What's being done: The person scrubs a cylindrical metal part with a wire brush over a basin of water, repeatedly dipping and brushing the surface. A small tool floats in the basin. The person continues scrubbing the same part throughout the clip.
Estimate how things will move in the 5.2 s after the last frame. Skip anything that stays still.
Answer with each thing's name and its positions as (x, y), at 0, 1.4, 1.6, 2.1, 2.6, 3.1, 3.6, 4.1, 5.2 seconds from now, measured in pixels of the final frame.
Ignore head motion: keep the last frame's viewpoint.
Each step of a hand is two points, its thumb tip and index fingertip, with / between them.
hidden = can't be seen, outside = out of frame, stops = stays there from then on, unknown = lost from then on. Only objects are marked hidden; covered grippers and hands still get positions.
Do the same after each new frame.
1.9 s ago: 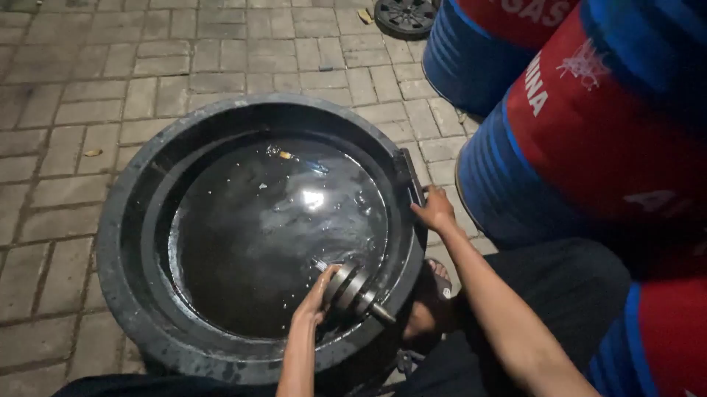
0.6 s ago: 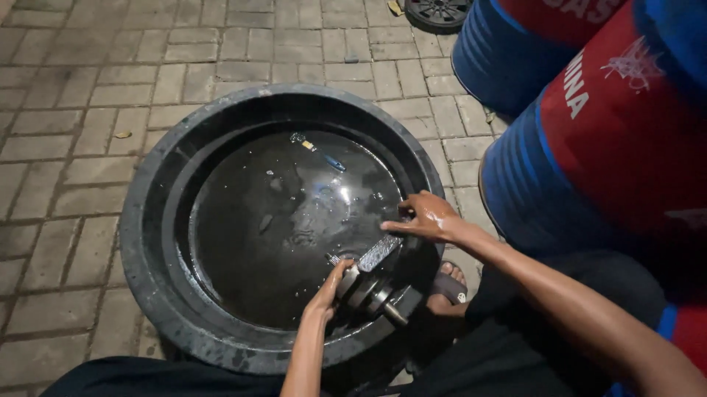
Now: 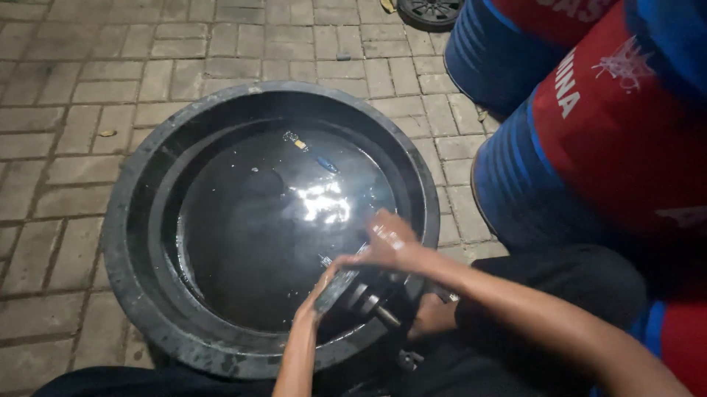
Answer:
dark wire brush: (348, 276) (365, 238) (350, 269) (348, 272) (357, 248) (366, 240) (354, 264) (345, 280) (363, 251)
left hand: (357, 243)/(356, 254) (350, 252)/(346, 261) (345, 235)/(349, 238) (340, 250)/(348, 255) (345, 250)/(350, 259) (348, 258)/(347, 260) (347, 253)/(351, 259) (348, 255)/(348, 261) (339, 255)/(344, 264)
right hand: (330, 270)/(359, 240) (360, 227)/(380, 214) (337, 262)/(355, 233) (339, 266)/(354, 231) (350, 241)/(367, 219) (360, 232)/(380, 215) (343, 253)/(363, 230) (341, 270)/(357, 232) (363, 239)/(382, 224)

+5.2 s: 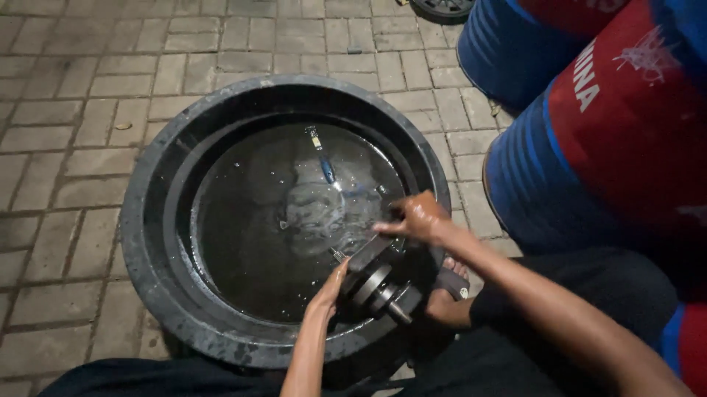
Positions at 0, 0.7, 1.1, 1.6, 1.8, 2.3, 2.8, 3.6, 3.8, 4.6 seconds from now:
dark wire brush: (376, 245) (355, 279) (359, 270) (360, 270) (381, 234) (369, 254) (392, 231) (364, 258) (390, 235) (369, 261)
left hand: (351, 248)/(356, 258) (366, 276)/(367, 267) (355, 251)/(356, 252) (355, 251)/(357, 253) (358, 251)/(359, 253) (355, 251)/(356, 252) (360, 254)/(357, 254) (357, 250)/(364, 249) (359, 256)/(359, 257) (360, 251)/(359, 255)
right hand: (377, 233)/(395, 218) (357, 281)/(375, 247) (364, 271)/(380, 235) (365, 267)/(384, 238) (379, 237)/(403, 217) (369, 254)/(386, 227) (391, 211)/(407, 206) (361, 243)/(371, 230) (386, 218)/(391, 218) (353, 248)/(375, 234)

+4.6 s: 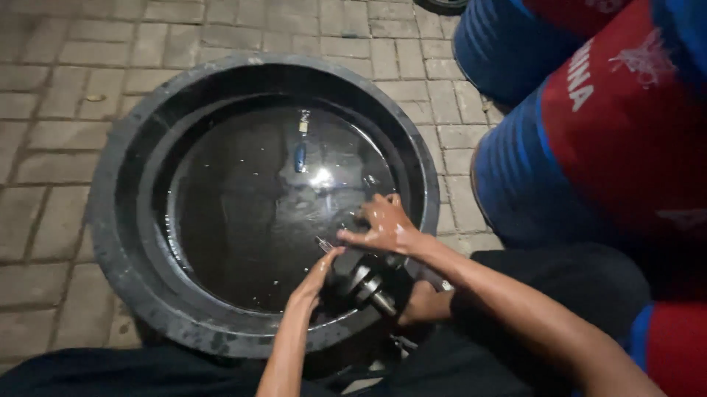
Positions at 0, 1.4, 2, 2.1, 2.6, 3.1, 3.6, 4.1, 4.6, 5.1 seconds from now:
dark wire brush: (356, 251) (375, 222) (353, 257) (349, 260) (354, 248) (369, 225) (371, 225) (357, 238) (347, 258) (350, 251)
right hand: (340, 237)/(362, 224) (358, 213)/(373, 202) (339, 240)/(353, 209) (339, 247)/(356, 226) (344, 227)/(364, 220) (355, 213)/(371, 210) (358, 212)/(376, 210) (341, 224)/(357, 209) (332, 250)/(350, 229) (337, 237)/(358, 226)

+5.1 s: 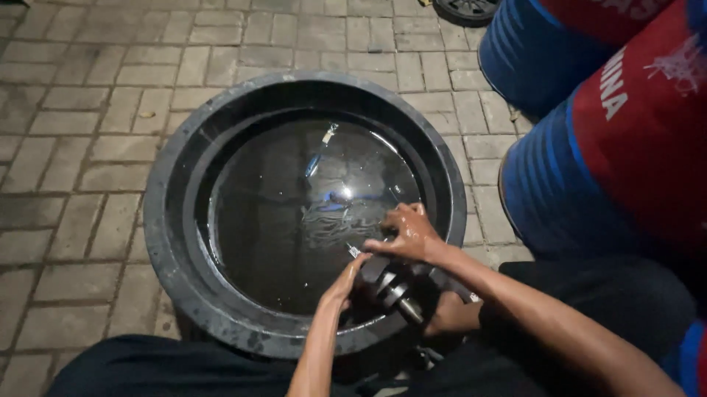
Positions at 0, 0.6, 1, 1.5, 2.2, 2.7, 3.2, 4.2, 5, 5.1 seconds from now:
cylindrical metal crankshaft: (386, 283) (386, 283) (389, 285) (402, 301) (430, 289) (438, 300) (429, 295) (429, 296) (413, 288) (416, 289)
dark wire brush: (380, 260) (402, 251) (411, 235) (417, 253) (454, 254) (463, 259) (458, 256) (453, 261) (424, 250) (427, 249)
left hand: (371, 243)/(366, 252) (381, 248)/(377, 261) (379, 248)/(385, 260) (387, 265)/(388, 269) (426, 251)/(410, 274) (429, 259)/(427, 282) (412, 257)/(418, 268) (417, 261)/(417, 282) (395, 250)/(410, 263) (396, 255)/(409, 260)
right hand: (367, 247)/(387, 237) (415, 213)/(404, 221) (416, 229)/(397, 229) (423, 235)/(413, 227) (454, 230)/(442, 224) (461, 235)/(446, 237) (454, 228)/(438, 225) (449, 231)/(433, 241) (440, 278)/(431, 269) (427, 250)/(421, 225)

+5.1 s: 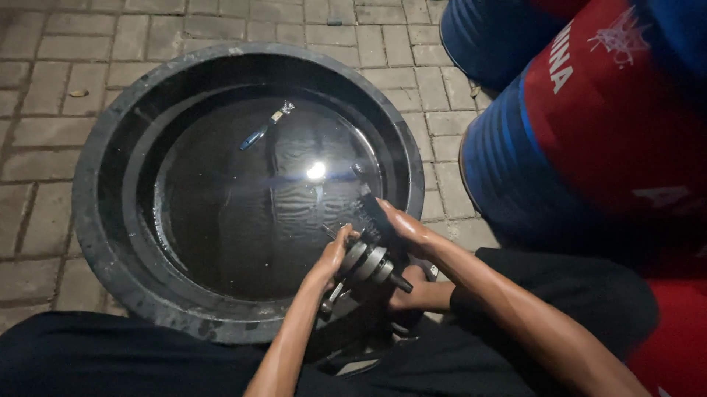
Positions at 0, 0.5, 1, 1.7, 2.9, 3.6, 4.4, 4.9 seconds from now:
dark wire brush: (379, 223) (379, 227) (378, 233) (383, 258) (416, 199) (413, 179) (404, 229) (399, 232)
left hand: (346, 230)/(361, 234) (356, 224)/(361, 240) (355, 224)/(366, 239) (361, 228)/(363, 245) (363, 224)/(364, 236) (363, 229)/(370, 235) (361, 230)/(370, 238) (363, 224)/(370, 236)
right hand: (378, 223)/(373, 199) (406, 270)/(400, 270) (370, 212)/(391, 227) (370, 247)/(381, 223) (413, 175)/(430, 204) (424, 158)/(403, 194) (410, 212)/(407, 213) (393, 219)/(403, 212)

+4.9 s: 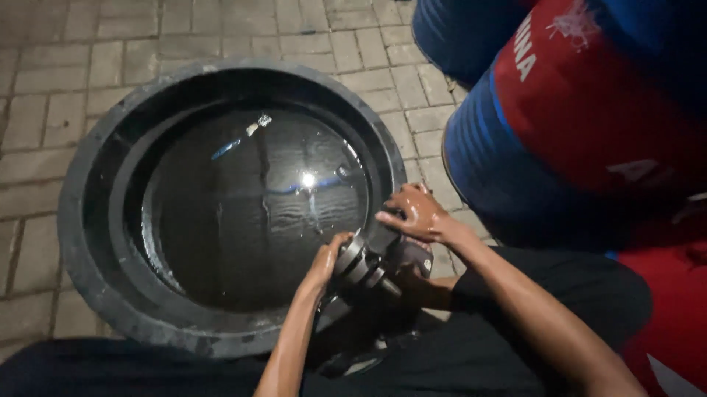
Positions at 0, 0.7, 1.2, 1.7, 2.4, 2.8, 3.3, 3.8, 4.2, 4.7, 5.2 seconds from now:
dark wire brush: (386, 230) (379, 262) (382, 247) (392, 225) (374, 263) (372, 272) (369, 263) (380, 249) (373, 268) (359, 253) (359, 264)
right hand: (378, 219)/(388, 211) (368, 268)/(371, 226) (373, 253)/(378, 214) (387, 226)/(398, 191) (363, 275)/(363, 226) (363, 286)/(363, 241) (362, 279)/(363, 229) (370, 261)/(374, 214) (361, 281)/(366, 239) (349, 266)/(362, 227) (349, 273)/(359, 232)

